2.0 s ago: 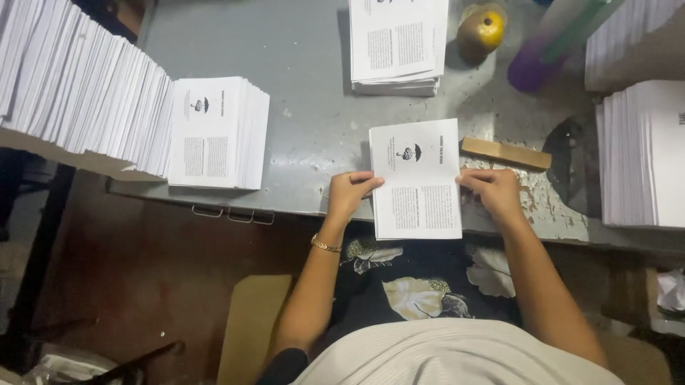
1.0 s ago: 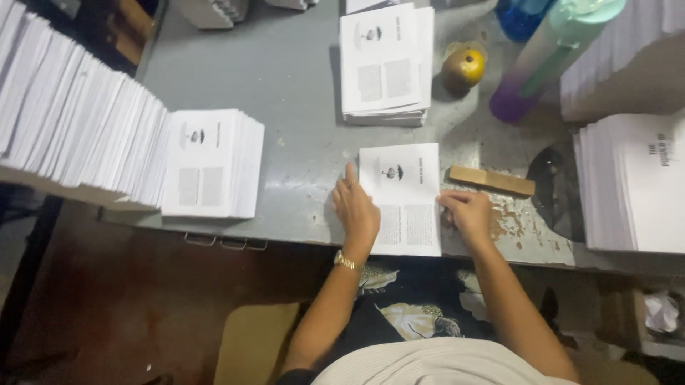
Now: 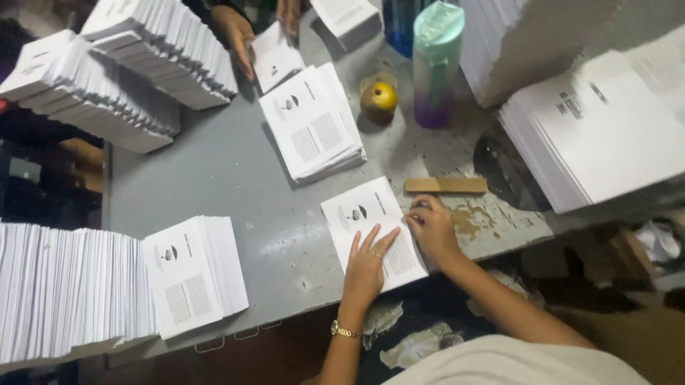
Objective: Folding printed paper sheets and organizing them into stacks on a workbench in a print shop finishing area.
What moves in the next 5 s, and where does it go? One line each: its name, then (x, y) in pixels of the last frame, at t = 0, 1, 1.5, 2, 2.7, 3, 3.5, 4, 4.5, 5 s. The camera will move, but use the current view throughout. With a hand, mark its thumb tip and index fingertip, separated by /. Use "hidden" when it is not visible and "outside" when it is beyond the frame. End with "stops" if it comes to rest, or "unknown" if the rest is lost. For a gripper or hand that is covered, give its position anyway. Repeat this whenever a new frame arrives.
folded printed sheet with umbrella picture: (375, 235) (375, 236) (374, 235) (374, 235) (374, 233) (375, 233) (366, 251) (310, 118) (319, 112) (319, 112)
wooden folding stick: (445, 185) (431, 217) (441, 245) (429, 201) (425, 188) (410, 158) stops
left hand: (377, 256)/(397, 229) (395, 256)/(388, 228) (395, 255)/(375, 220) (395, 256)/(375, 219) (394, 252)/(374, 216) (403, 264)/(394, 245) (359, 298)/(375, 270) (360, 162)/(334, 132) (225, 268)/(221, 263) (214, 291)/(210, 288)
right hand: (406, 219)/(408, 216) (413, 225)/(407, 218) (428, 256)/(413, 246) (415, 211)/(400, 208) (409, 194)/(399, 196) (396, 164)/(385, 157) (454, 228)/(448, 212) (452, 223)/(444, 212) (450, 220)/(446, 206) (451, 217)/(445, 206)

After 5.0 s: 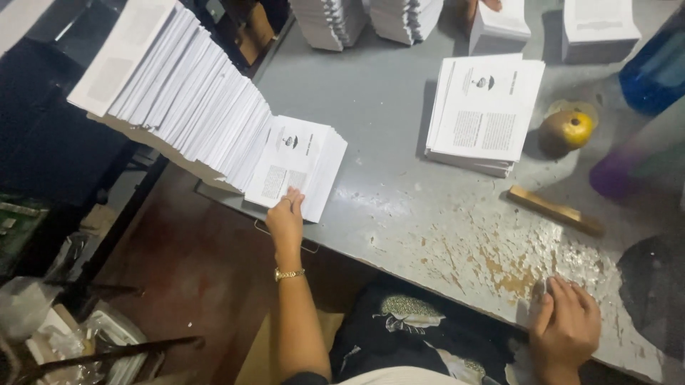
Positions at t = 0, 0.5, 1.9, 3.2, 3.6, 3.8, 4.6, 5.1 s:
folded printed sheet with umbrella picture: (286, 164) (280, 166) (448, 262) (491, 302) (493, 302) (492, 300) (492, 292) (488, 285)
left hand: (300, 197)/(298, 193) (284, 206)/(284, 198) (411, 210)/(416, 196) (491, 287)/(490, 253) (496, 286)/(493, 250) (497, 285)/(493, 249) (507, 293)/(498, 249) (411, 282)/(398, 302)
right hand: (552, 294)/(553, 280) (552, 297)/(550, 283) (445, 327)/(479, 290) (486, 340)/(502, 310) (487, 341)/(504, 314) (486, 351)/(497, 337) (530, 343)/(544, 346) (533, 330)/(541, 332)

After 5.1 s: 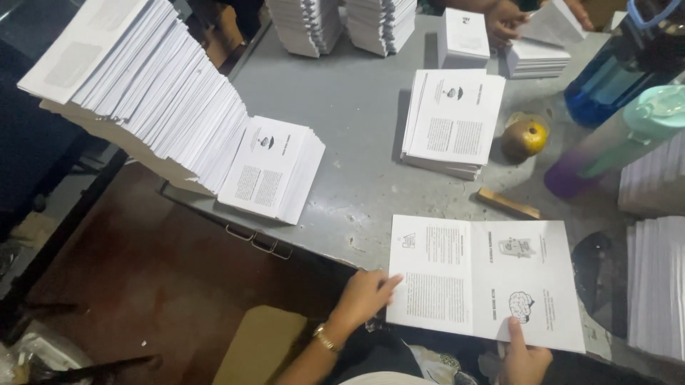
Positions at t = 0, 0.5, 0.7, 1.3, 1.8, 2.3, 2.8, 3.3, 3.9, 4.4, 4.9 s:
folded printed sheet with umbrella picture: (472, 278) (482, 275) (470, 271) (447, 271) (448, 271) (449, 271) (450, 277) (450, 286) (450, 283) (451, 246) (450, 246)
left hand: (400, 278)/(388, 298) (415, 268)/(417, 248) (420, 271)/(423, 252) (422, 264)/(416, 254) (416, 268)/(410, 258) (412, 270)/(402, 261) (406, 271)/(398, 262) (406, 275)/(403, 263) (407, 272)/(402, 263) (423, 237)/(411, 224) (422, 237)/(411, 223)
right hand: (512, 319)/(518, 321) (522, 318)/(529, 323) (504, 315)/(516, 287) (490, 324)/(454, 285) (487, 293)/(505, 273) (483, 287)/(498, 273) (489, 296)/(501, 279) (506, 315)/(505, 310) (506, 310)/(503, 298) (487, 260)/(491, 252) (488, 260)/(493, 253)

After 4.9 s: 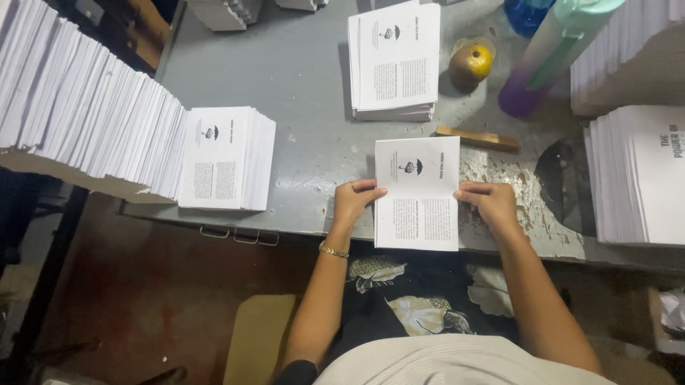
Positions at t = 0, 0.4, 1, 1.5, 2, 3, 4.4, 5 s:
left hand: (388, 192)/(376, 181) (384, 187)/(368, 173) (369, 201)/(385, 166) (379, 189)/(368, 170) (374, 180)/(371, 171) (363, 214)/(373, 202) (394, 197)/(398, 184) (407, 206)/(437, 201)

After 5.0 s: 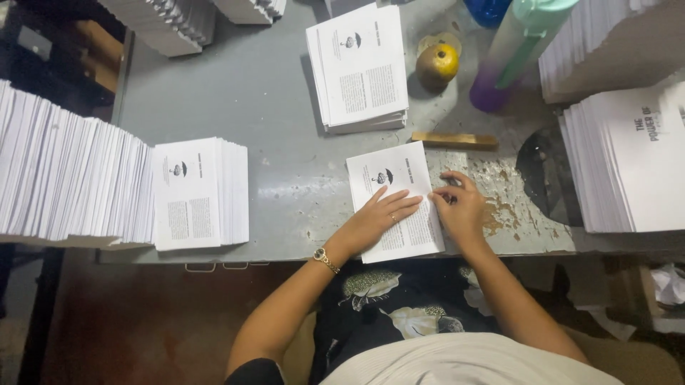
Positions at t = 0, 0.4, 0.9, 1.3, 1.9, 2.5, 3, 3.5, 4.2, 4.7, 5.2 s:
left hand: (390, 216)/(420, 207) (390, 214)/(409, 206) (368, 202)/(359, 195) (363, 206)/(363, 208) (368, 225)/(360, 219) (357, 218)/(347, 218) (354, 219)/(346, 216) (358, 214)/(348, 209) (353, 202)/(345, 198) (353, 201)/(347, 199) (353, 204)/(359, 180)
right hand: (433, 197)/(435, 191) (434, 195)/(436, 190) (436, 201)/(439, 195) (438, 202)/(442, 192) (440, 207)/(445, 199) (438, 215)/(440, 199) (439, 214)/(439, 203) (439, 203)/(439, 195) (425, 191)/(430, 186) stops

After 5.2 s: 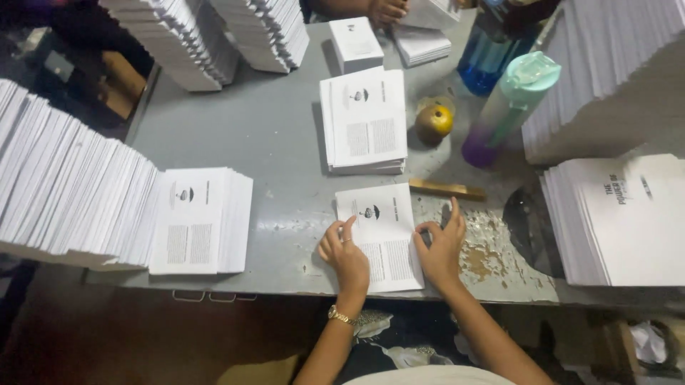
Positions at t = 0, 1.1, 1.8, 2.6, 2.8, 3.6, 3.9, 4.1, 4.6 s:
folded printed sheet with umbrella picture: (380, 237) (379, 239) (375, 244) (378, 239) (379, 243) (381, 247) (376, 252) (378, 255) (358, 104)
wooden folding stick: (446, 189) (446, 189) (441, 220) (460, 263) (446, 248) (468, 207) (498, 236) stops
left hand: (348, 242)/(356, 219) (391, 256)/(409, 240) (406, 264)/(394, 222) (408, 265)/(395, 221) (407, 266)/(387, 217) (408, 275)/(408, 244) (386, 309)/(384, 261) (355, 306)/(383, 268) (370, 149)/(383, 120)
right hand: (415, 234)/(419, 232) (412, 234)/(416, 233) (426, 226)/(414, 216) (449, 274)/(425, 261) (427, 256)/(407, 243) (440, 186)/(456, 181) (463, 258)/(466, 238) (466, 261)/(471, 242) (469, 261)/(471, 245)

